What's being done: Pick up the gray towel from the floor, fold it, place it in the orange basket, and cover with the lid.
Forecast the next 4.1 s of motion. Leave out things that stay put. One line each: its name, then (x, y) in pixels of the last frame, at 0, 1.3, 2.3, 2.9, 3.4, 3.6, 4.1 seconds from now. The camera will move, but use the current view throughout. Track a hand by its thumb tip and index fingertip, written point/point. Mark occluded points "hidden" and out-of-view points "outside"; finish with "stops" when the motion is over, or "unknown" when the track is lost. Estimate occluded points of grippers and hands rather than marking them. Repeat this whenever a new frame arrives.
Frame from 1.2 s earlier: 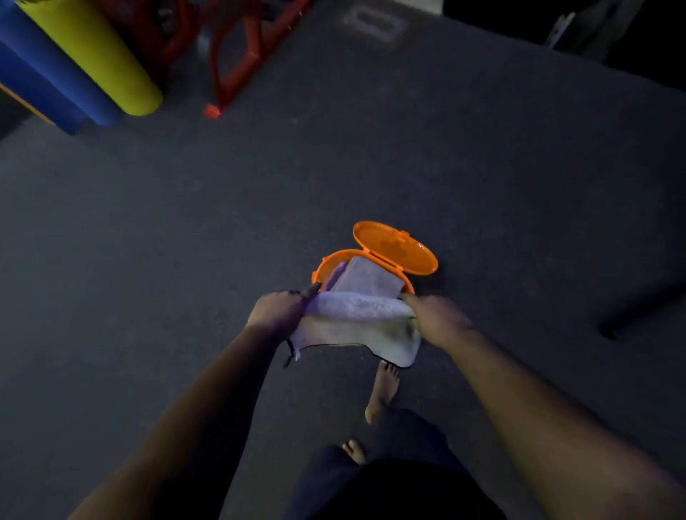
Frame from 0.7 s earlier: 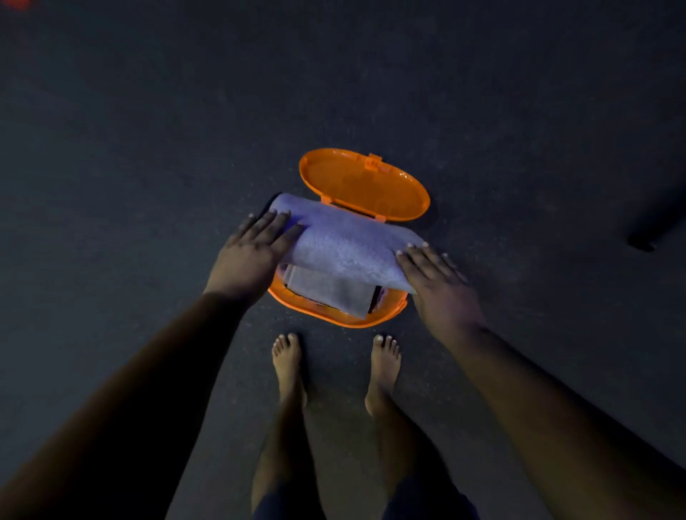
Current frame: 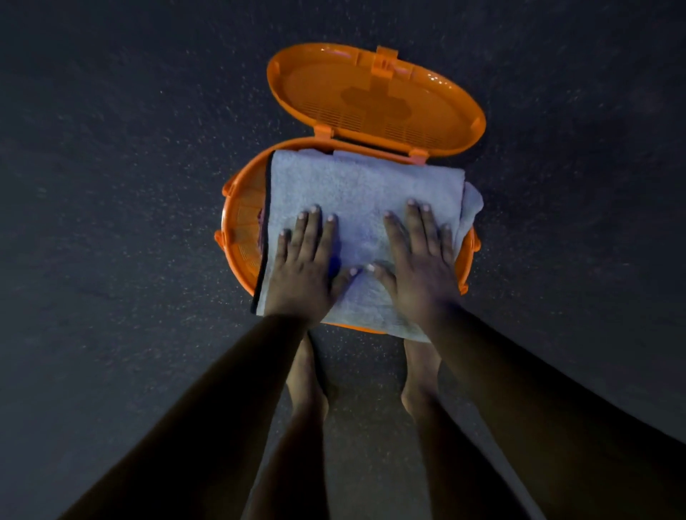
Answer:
gray towel with black trim: (362, 238) (352, 269) (352, 269) (352, 269) hidden hidden hidden
orange basket lid: (376, 101) (376, 101) (466, 49) (381, 216) (365, 223) stops
left hand: (349, 267)/(325, 218) (292, 94)/(273, 110) outside (263, 301)/(298, 247) (301, 304)/(329, 267) (295, 298)/(327, 268) (295, 295)/(328, 267)
right hand: (373, 263)/(393, 216) (355, 113)/(365, 128) outside/(530, 7) (361, 322)/(351, 331) (335, 324)/(330, 326) (333, 322)/(332, 323) (334, 308)/(333, 302)

